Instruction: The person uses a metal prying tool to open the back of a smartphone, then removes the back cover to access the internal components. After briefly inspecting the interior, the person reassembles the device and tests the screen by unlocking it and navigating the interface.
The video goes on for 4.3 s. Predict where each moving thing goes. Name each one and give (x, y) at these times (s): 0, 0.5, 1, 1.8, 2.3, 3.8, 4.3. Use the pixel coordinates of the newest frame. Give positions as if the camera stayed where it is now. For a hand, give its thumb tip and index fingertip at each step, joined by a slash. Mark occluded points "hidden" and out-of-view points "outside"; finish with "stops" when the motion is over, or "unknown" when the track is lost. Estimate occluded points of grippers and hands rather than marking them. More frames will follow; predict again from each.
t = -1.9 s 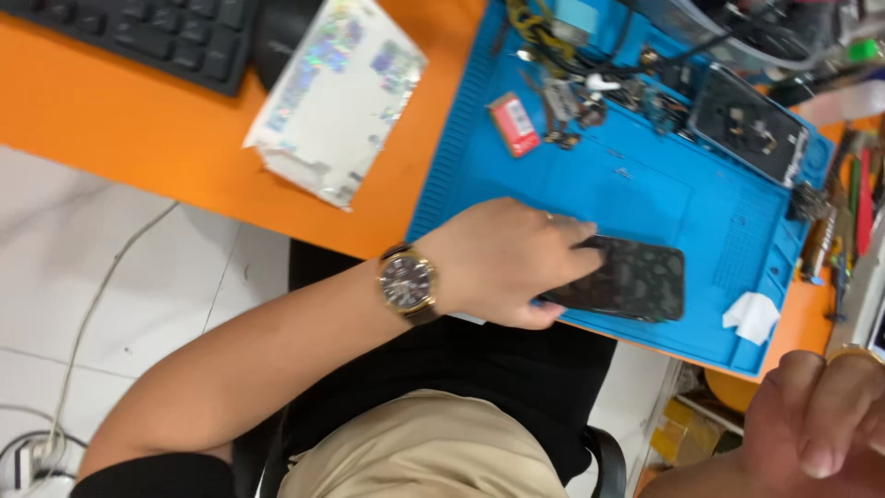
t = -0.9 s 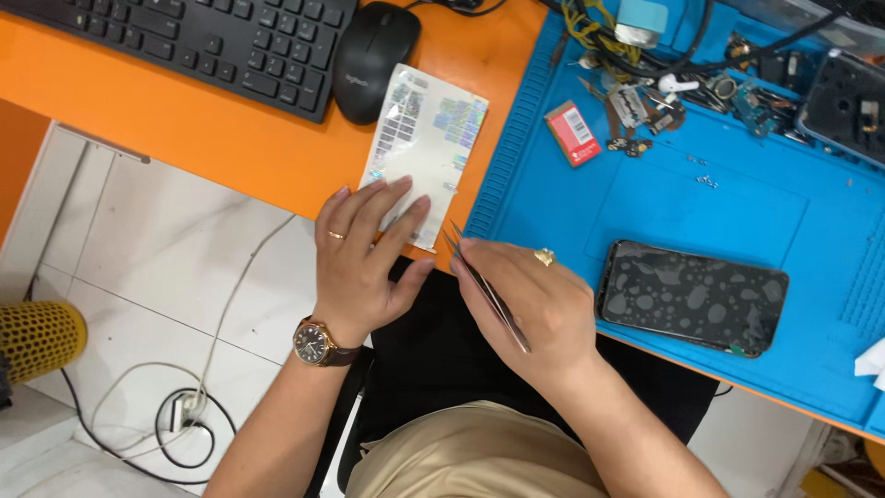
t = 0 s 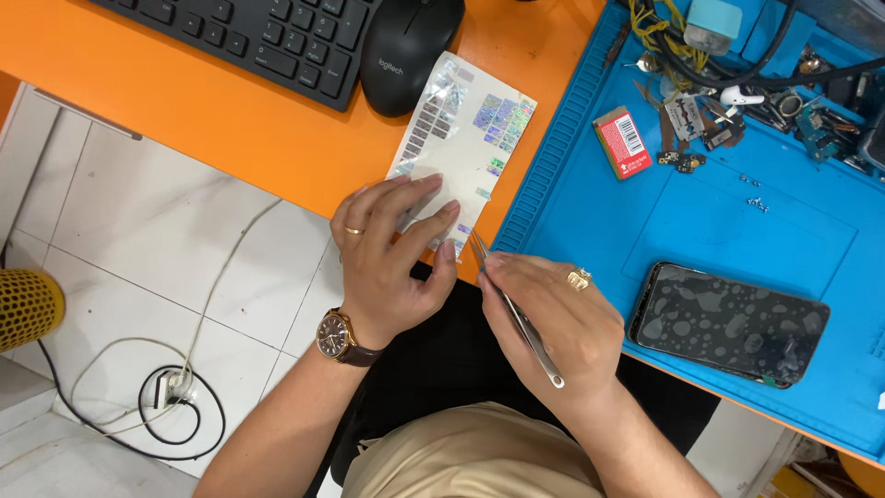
black smartphone with gold frame: (729, 324) (729, 324) (729, 324) (752, 333) (770, 341) (788, 339) (780, 337)
metal tweezers: (519, 315) (512, 314) (527, 333) outside outside (773, 433) (838, 430)
tiny holographic sticker: hidden hidden (477, 243) (817, 359) (858, 398) hidden (708, 344)
left hand: (451, 244)/(460, 218) (451, 243)/(461, 217) (452, 243)/(464, 208) (716, 376)/(757, 329) (731, 381)/(765, 331) (790, 332)/(774, 313) (794, 320)/(769, 308)
right hand: (482, 287)/(482, 287) (482, 282)/(478, 283) (498, 310)/(493, 306) outside outside (729, 382)/(736, 389) (762, 395)/(775, 394)

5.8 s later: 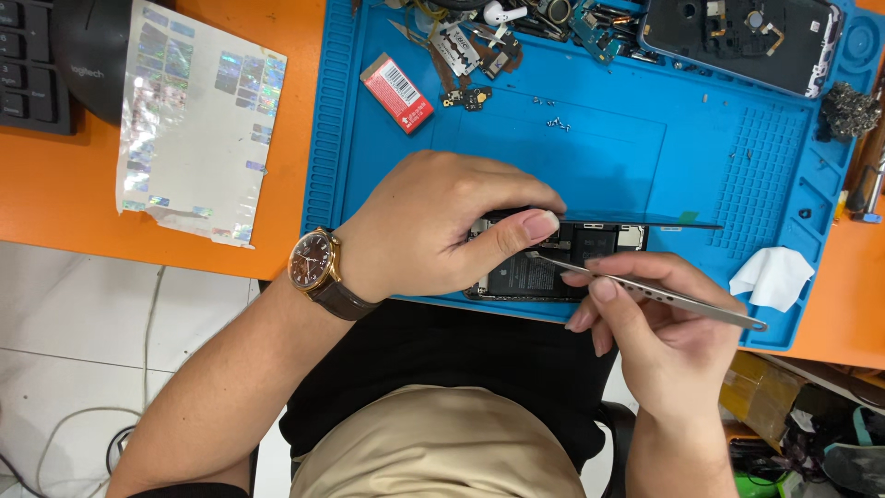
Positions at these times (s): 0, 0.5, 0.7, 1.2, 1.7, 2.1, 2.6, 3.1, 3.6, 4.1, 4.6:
black smartphone with gold frame: (559, 257) (560, 255) (560, 255) (558, 256) (559, 255) (559, 256) (559, 256) (559, 258) (564, 257) (564, 259) (603, 267)
metal tweezers: (650, 292) (643, 268) (642, 267) (640, 269) (641, 270) (634, 275) (624, 295) (702, 381) (538, 322) (727, 274) outside
tiny holographic sticker: (532, 255) hidden hidden hidden hidden hidden hidden hidden hidden hidden (562, 252)
right hand: (600, 281)/(596, 271) (592, 264)/(580, 261) (587, 262)/(577, 261) (586, 263)/(575, 260) (584, 261)/(574, 257) (577, 264)/(568, 260) (567, 272)/(560, 267) (638, 345)/(618, 334) (551, 293)/(526, 256) (723, 381)/(710, 322) outside

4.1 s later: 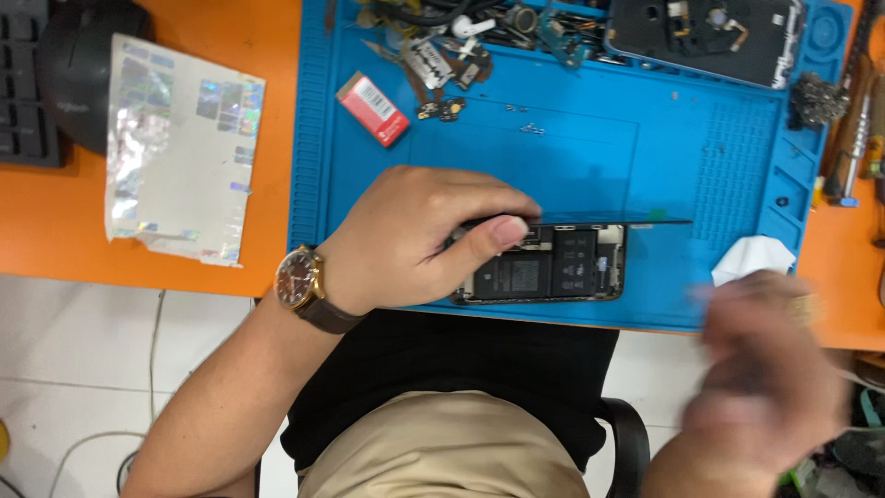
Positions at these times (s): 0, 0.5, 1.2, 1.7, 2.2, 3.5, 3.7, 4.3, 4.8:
black smartphone with gold frame: (539, 260) (580, 266) (584, 263) (558, 265) (543, 266) (593, 268) (590, 265) (589, 265) (584, 277)
metal tweezers: (715, 266) outside (875, 217) stops
left hand: (516, 231)/(538, 228) (527, 236)/(543, 222) (538, 311)/(555, 256) (507, 323)/(538, 278) (474, 329)/(474, 234) (603, 323)/(575, 185) (593, 312)/(573, 186) (567, 284)/(568, 182) (519, 293)/(545, 230)
right hand: (704, 370)/(692, 313) outside outside (592, 332)/(604, 245) (589, 326)/(553, 257) (601, 319)/(611, 258) (603, 319)/(610, 257) (600, 324)/(600, 255) (588, 324)/(616, 295)

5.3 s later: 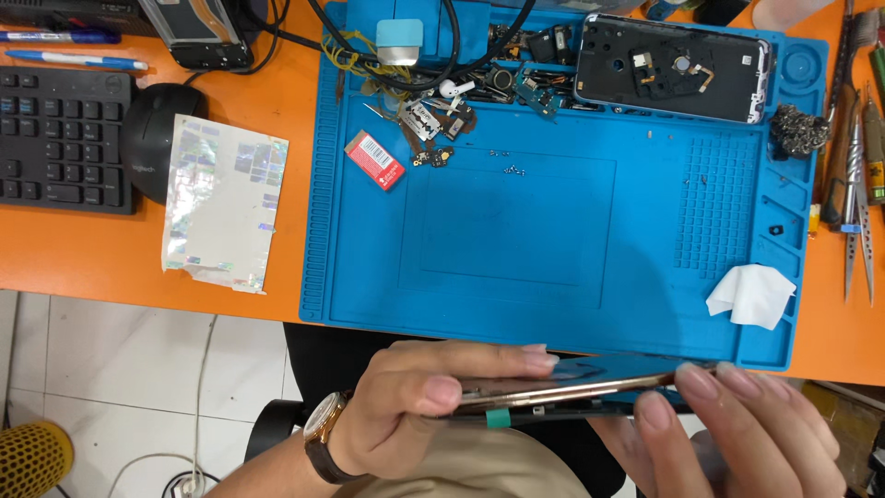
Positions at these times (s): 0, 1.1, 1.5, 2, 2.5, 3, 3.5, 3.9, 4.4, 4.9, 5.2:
black smartphone with gold frame: (567, 389) (540, 392) (565, 402) (567, 400) (550, 364) (559, 345) (550, 355) (548, 374) (534, 357) (535, 344) (505, 322)
left hand: (460, 414)/(459, 394) (427, 409)/(457, 387) (448, 435)/(468, 406) (446, 430)/(484, 411) (456, 401)/(496, 348) (479, 383)/(514, 336) (474, 383)/(508, 336) (436, 398)/(484, 361) (435, 372)/(473, 358) (454, 354)/(485, 336) (427, 332)/(443, 307)
right hand: (599, 428)/(653, 407) (572, 412)/(635, 389) (608, 417)/(667, 401) (613, 407)/(666, 395) (562, 390)/(627, 351) (546, 386)/(569, 366) (544, 370)/(550, 378) (630, 395)/(664, 362) (608, 370)/(613, 342) (618, 358)/(626, 322) outside

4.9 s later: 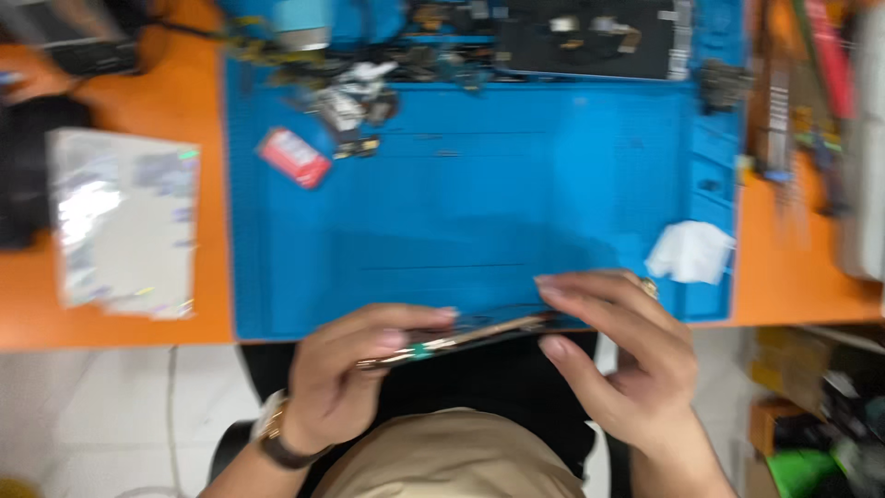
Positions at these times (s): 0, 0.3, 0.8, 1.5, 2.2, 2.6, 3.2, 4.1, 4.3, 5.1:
black smartphone with gold frame: (463, 339) (435, 318) (425, 303) (462, 353) (439, 303) (416, 305) (473, 379) (578, 370) (557, 390) outside
left hand: (379, 365)/(407, 341) (351, 344)/(368, 314) (347, 334)/(348, 288) (390, 367)/(421, 371) (374, 326)/(411, 273) (365, 335)/(399, 258) outside/(411, 393) (354, 333)/(298, 290) (349, 370)/(309, 328) outside
right hand: (550, 338)/(554, 300) (825, 201)/(816, 173) (767, 141)/(766, 131) (533, 366)/(536, 337) (441, 346)/(445, 287) (453, 314)/(442, 258) (458, 436)/(503, 339) (533, 458)/(592, 290) (516, 467)/(596, 333) outside

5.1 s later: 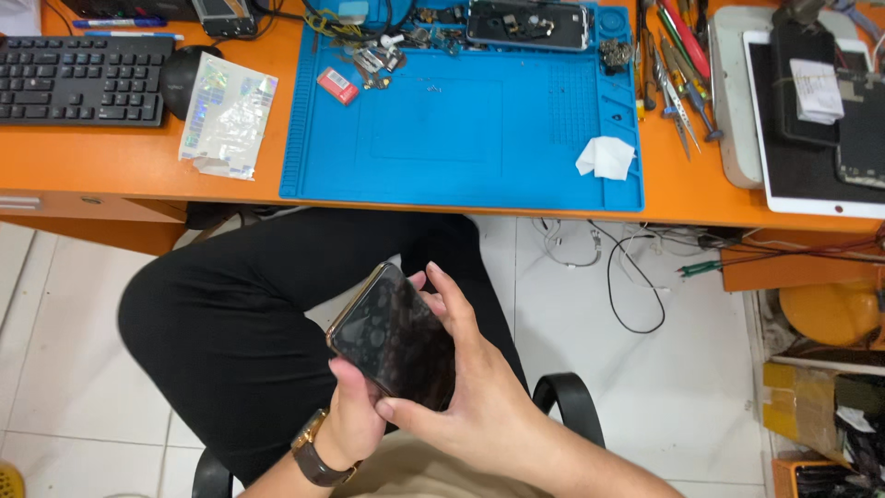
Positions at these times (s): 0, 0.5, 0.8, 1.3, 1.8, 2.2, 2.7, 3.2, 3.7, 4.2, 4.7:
black smartphone with gold frame: (396, 340) (332, 291) (300, 149) (361, 43) (368, 115) (367, 121) (364, 116) outside outside outside outside
small white cloth: (604, 158) (604, 158) (604, 158) (604, 158) (604, 158) (604, 158) (604, 158) (604, 158) (604, 158) (642, 113) (451, 22)
left hand: (337, 369)/(416, 293) (254, 265)/(381, 240) (230, 129)/(355, 119) (302, 15)/(419, 36) (315, 82)/(418, 95) (316, 92)/(410, 103) (307, 90)/(420, 102) outside outside outside outside
right hand: (386, 409)/(434, 267) (478, 336)/(479, 291) (459, 344)/(492, 297) (469, 276)/(491, 247) (534, 266)/(537, 254) (573, 314)/(576, 299) (617, 297)/(627, 305) outside outside (659, 113)/(659, 112) (456, 12)/(443, 9)

